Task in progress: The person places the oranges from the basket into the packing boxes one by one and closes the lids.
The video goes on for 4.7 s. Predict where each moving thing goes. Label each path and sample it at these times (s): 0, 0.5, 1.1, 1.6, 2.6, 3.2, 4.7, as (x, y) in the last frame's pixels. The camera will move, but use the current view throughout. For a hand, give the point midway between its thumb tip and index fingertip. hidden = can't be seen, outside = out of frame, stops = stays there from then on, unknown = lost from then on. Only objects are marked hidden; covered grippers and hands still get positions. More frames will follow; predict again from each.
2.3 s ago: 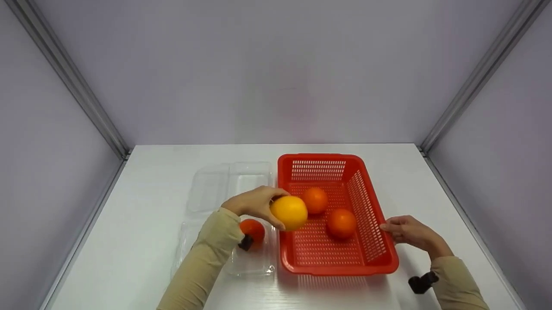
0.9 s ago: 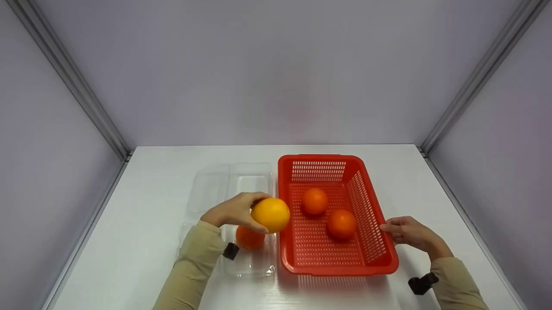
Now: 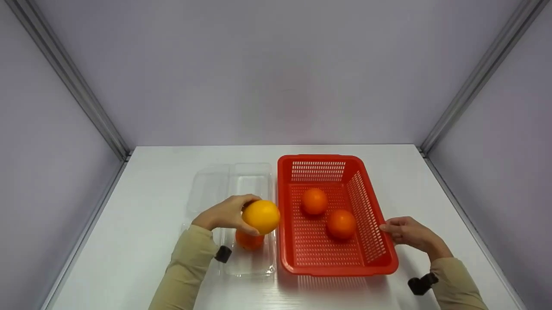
yellow orange: (261, 217) (259, 221) (259, 226) (256, 230) (250, 237) (247, 241) (238, 250)
left hand: (263, 216) (261, 220) (261, 224) (258, 228) (251, 235) (247, 238) (236, 252)

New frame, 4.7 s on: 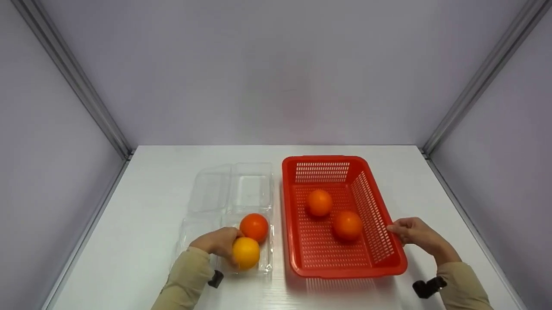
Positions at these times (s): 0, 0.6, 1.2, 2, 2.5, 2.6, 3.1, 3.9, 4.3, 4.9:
yellow orange: (245, 253) (240, 256) (239, 256) (236, 257) stops
left hand: (243, 254) (237, 256) (238, 253) (237, 242) (236, 231) (234, 230) (221, 226) (198, 228) (187, 229) (182, 233)
right hand: (387, 229) (386, 230) (385, 229) (384, 228) (387, 228) (388, 229) (395, 228) (384, 223) (374, 226) (357, 231)

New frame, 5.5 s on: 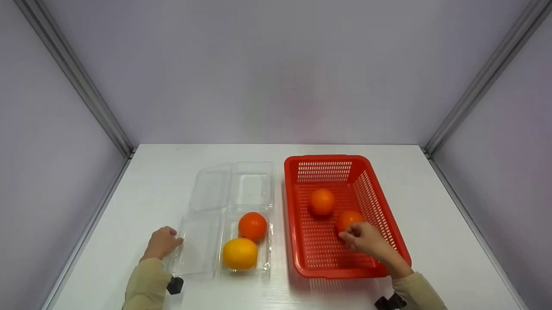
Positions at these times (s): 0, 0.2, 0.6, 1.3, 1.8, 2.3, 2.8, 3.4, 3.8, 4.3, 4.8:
clear plastic clamshell box: (220, 244) (220, 244) (220, 244) (213, 243) (210, 241) (210, 240) (208, 239) (208, 240) (210, 238) (212, 237) (217, 237)
left hand: (181, 234) (180, 235) (179, 236) (169, 233) (165, 229) (163, 225) (162, 222) (162, 220) (163, 218) (168, 213) (180, 209)
right hand: (341, 235) (335, 235) (329, 238) (326, 239) (315, 241) (309, 243) (305, 244) (298, 245) (297, 245) (293, 244) (290, 244)

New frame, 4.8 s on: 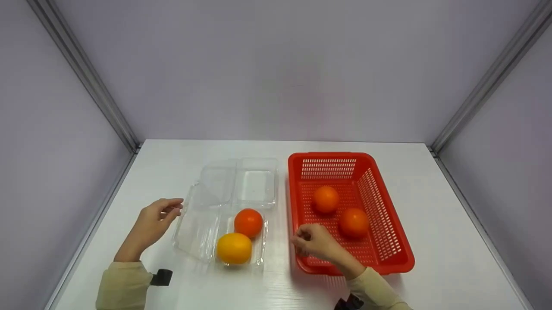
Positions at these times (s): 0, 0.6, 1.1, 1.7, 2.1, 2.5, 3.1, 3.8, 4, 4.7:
clear plastic clamshell box: (220, 232) (227, 231) (234, 232) (234, 238) (234, 239) (233, 240) (234, 240) (233, 240) (230, 240) (222, 240)
left hand: (184, 204) (204, 202) (219, 207) (221, 217) (222, 219) (218, 220) (212, 225) (214, 227) (211, 227) (205, 227)
right hand: (293, 240) (289, 238) (297, 238) (297, 234) (296, 235) (292, 236) (284, 236) (274, 241) (269, 243) (255, 249)

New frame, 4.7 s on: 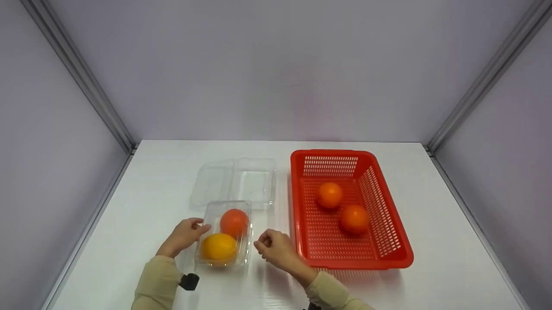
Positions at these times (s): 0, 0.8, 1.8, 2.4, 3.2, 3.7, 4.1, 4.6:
right hand: (258, 243) (253, 227) (250, 213) (250, 209) (251, 212) (251, 214) (250, 218) (250, 226)

